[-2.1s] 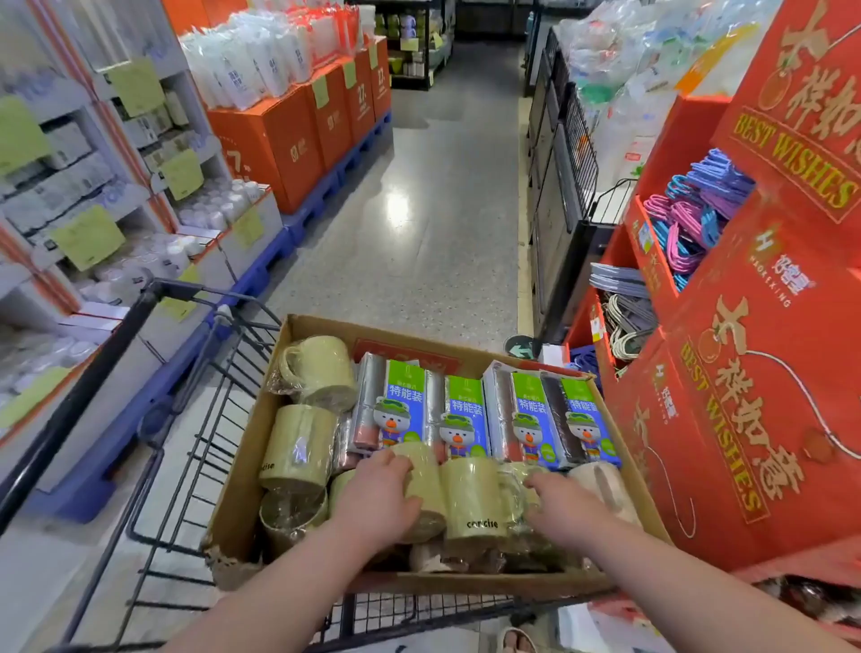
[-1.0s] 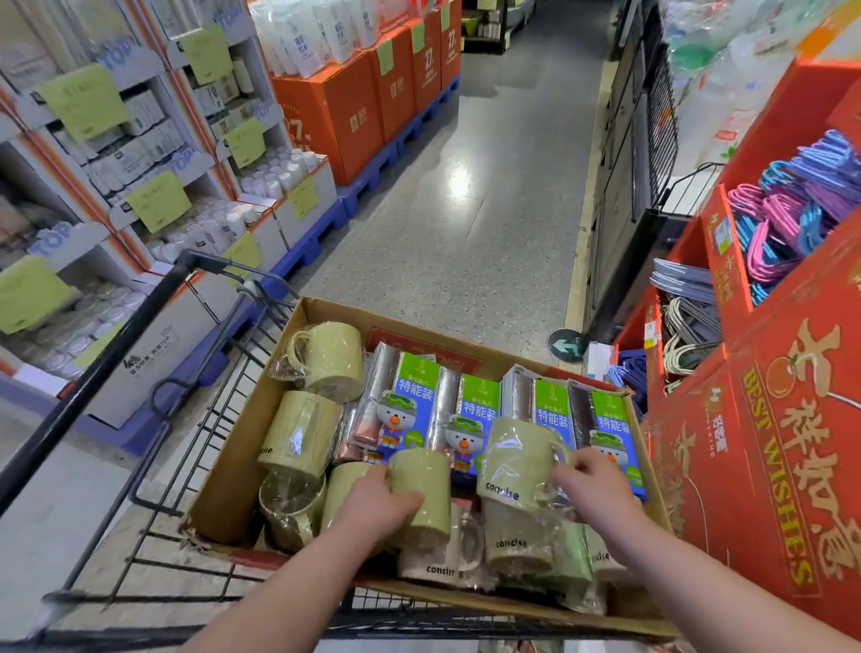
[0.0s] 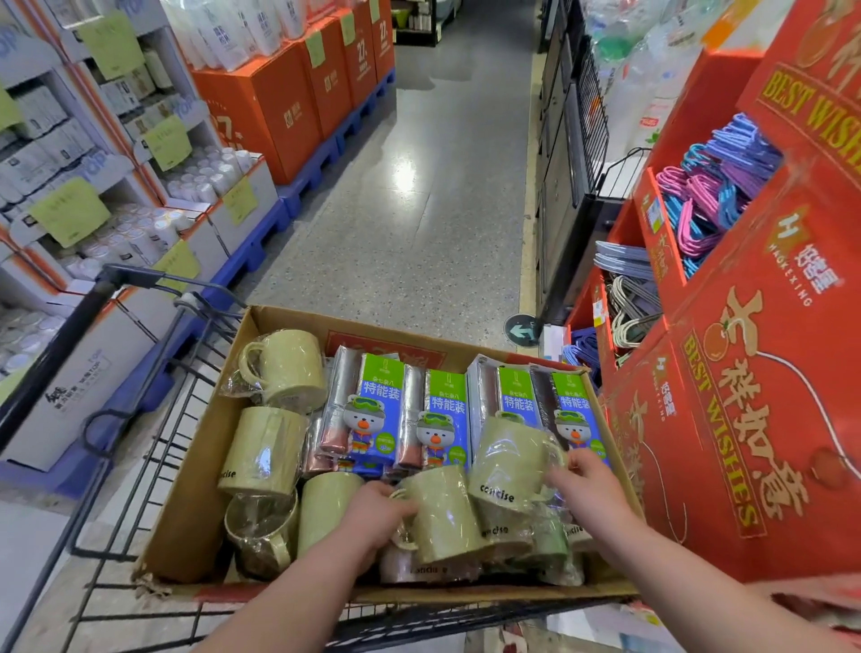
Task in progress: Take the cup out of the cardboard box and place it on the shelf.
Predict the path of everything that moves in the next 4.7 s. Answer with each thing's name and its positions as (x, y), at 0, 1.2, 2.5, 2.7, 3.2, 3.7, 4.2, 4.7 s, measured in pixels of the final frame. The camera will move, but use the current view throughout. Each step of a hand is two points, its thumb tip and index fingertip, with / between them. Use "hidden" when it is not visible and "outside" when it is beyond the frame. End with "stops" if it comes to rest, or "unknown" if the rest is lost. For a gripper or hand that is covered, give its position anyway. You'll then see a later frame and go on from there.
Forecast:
yellow-green plastic-wrapped mug: (511, 464) outside outside outside outside outside outside outside
yellow-green plastic-wrapped mug: (441, 512) (633, 615) outside outside outside outside outside outside
left hand: (418, 506)/(405, 498) (585, 606)/(573, 610) outside outside outside outside outside outside
right hand: (551, 473)/(561, 476) outside outside outside outside outside outside outside/(846, 394)

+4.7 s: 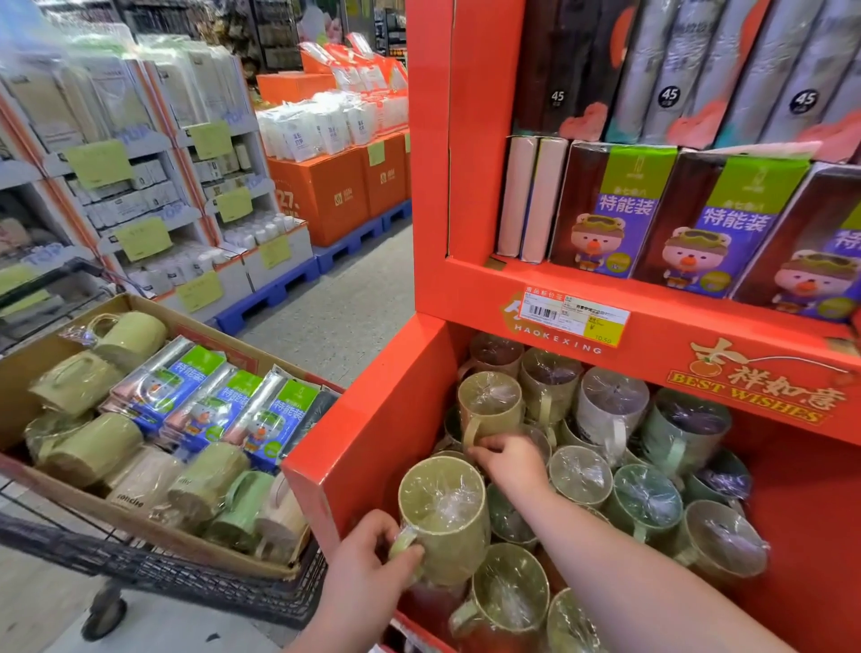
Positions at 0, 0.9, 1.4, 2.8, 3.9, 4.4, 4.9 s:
yellow-green plastic-wrapped mug: (490, 408) (504, 420) (477, 400) (469, 419) stops
yellow-green plastic-wrapped mug: (444, 517) (447, 514) (442, 519) (531, 465) (531, 440) stops
left hand: (415, 546)/(392, 552) (419, 536)/(395, 541) (417, 544)/(394, 549) (488, 508)/(469, 469) (453, 611)/(435, 535) (429, 621)/(422, 557) outside/(234, 627)
right hand: (467, 444)/(477, 440) (509, 439)/(515, 419) (479, 403)/(486, 394) (524, 484)/(547, 432) (517, 464)/(546, 409) (501, 519)/(500, 464) (294, 648)/(306, 603)

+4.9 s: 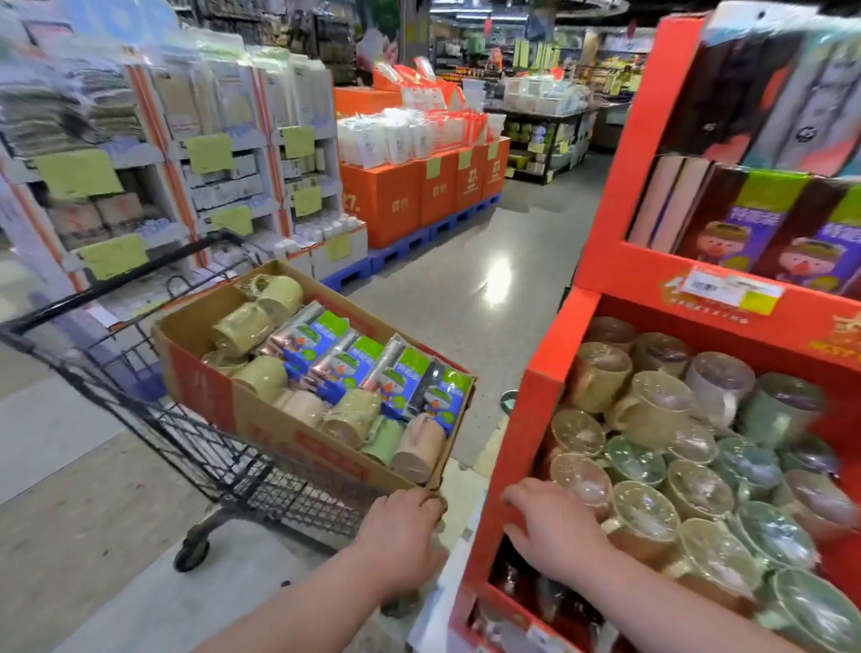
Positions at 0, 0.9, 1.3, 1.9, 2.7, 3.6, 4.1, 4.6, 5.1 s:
yellow-green plastic-wrapped mug: (351, 417) (351, 417) (351, 417) (367, 410) (342, 414) (356, 437) (428, 498) (615, 644) (674, 607)
pale pink plastic-wrapped mug: (420, 446) (420, 446) (420, 446) (414, 441) (414, 435) (395, 456) (482, 538) outside outside
left hand: (443, 542)/(437, 507) (293, 469)/(288, 448) (342, 413)/(340, 400) (391, 403)/(372, 391) (337, 387)/(330, 390) (330, 424)/(325, 421) (401, 481)/(398, 475) (580, 621)/(579, 619) (644, 601)/(639, 591)
right hand: (505, 515)/(499, 492) (384, 439)/(390, 432) (415, 412)/(425, 410) (415, 421)/(425, 430) (420, 423)/(427, 424) (402, 469)/(401, 476) (486, 565)/(487, 581) outside outside

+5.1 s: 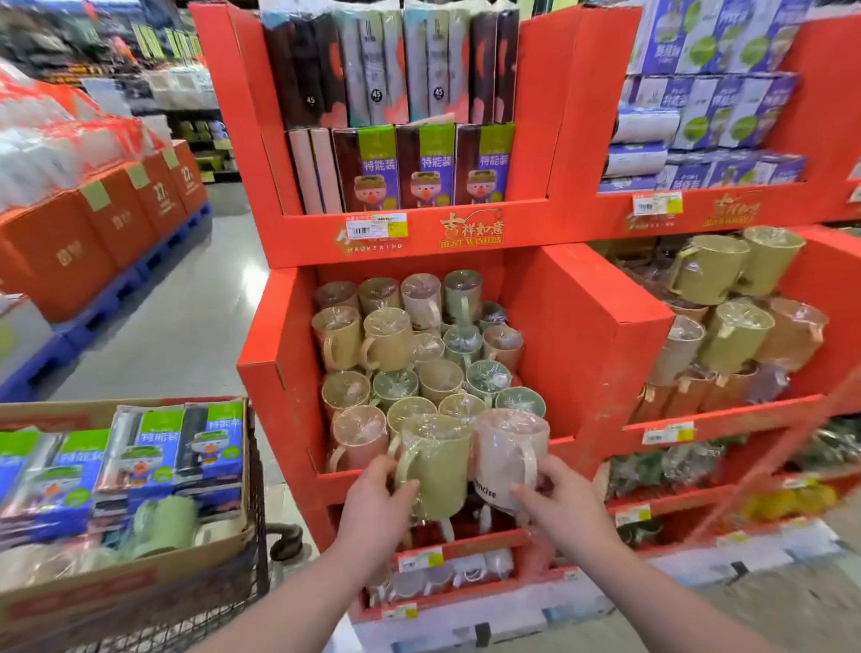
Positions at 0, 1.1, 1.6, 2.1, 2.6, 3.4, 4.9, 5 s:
yellow-green plastic-wrapped mug: (436, 464) (380, 370) (380, 369) (385, 367) (412, 359) (503, 329) (487, 322) (488, 319)
pale pink plastic-wrapped mug: (509, 456) (441, 327) stops
left hand: (413, 477)/(408, 472) (369, 392)/(355, 394) (373, 393)/(363, 394) (376, 388)/(370, 390) (398, 380)/(391, 382) (433, 412)/(419, 388) (421, 416)/(412, 391) (420, 415)/(413, 390)
right hand: (513, 485)/(517, 477) (438, 356)/(456, 352) (425, 359)/(432, 358) (423, 360)/(429, 364) (430, 340)/(431, 328) (493, 328)/(525, 293) (490, 334)/(494, 298) (488, 340)/(483, 312)

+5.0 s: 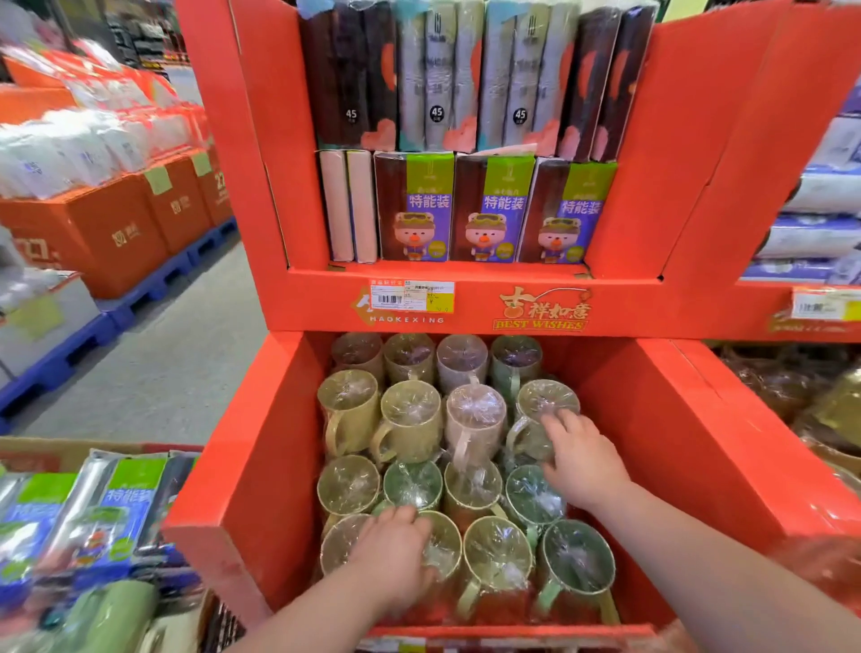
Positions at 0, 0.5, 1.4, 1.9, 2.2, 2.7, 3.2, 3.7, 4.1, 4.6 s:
mint green plastic-wrapped mug: (110, 619) (110, 619) (110, 619) (110, 619) (110, 619) (110, 619) (110, 619) (92, 632) (123, 633) (123, 637)
left hand: (436, 561)/(432, 510) (429, 592)/(432, 534) outside outside outside outside outside outside outside (8, 647)/outside
right hand: (544, 458)/(540, 411) (516, 564)/(509, 532) outside outside outside outside (31, 640)/(60, 610) (55, 602)/(110, 594) (132, 608)/(153, 615) (132, 618)/(146, 625)

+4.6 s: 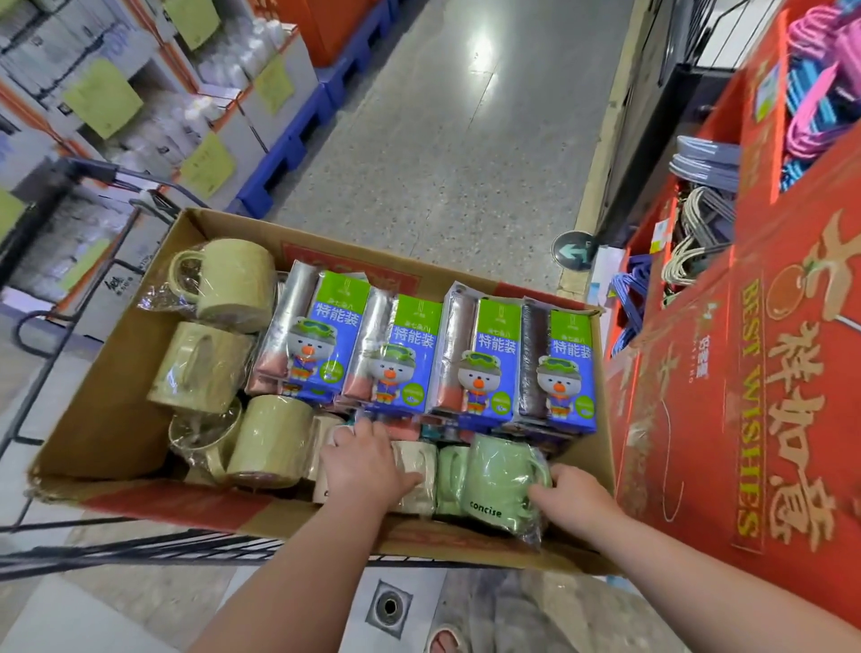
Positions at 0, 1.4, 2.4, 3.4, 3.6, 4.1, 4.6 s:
mint green plastic-wrapped mug: (500, 482) (502, 559) outside outside outside outside outside
pale pink plastic-wrapped mug: (344, 474) (385, 552) outside outside outside outside outside
left hand: (423, 469)/(373, 425) (345, 555)/(329, 572) outside outside outside outside outside
right hand: (531, 485)/(535, 489) (545, 569)/(555, 609) outside outside outside outside outside

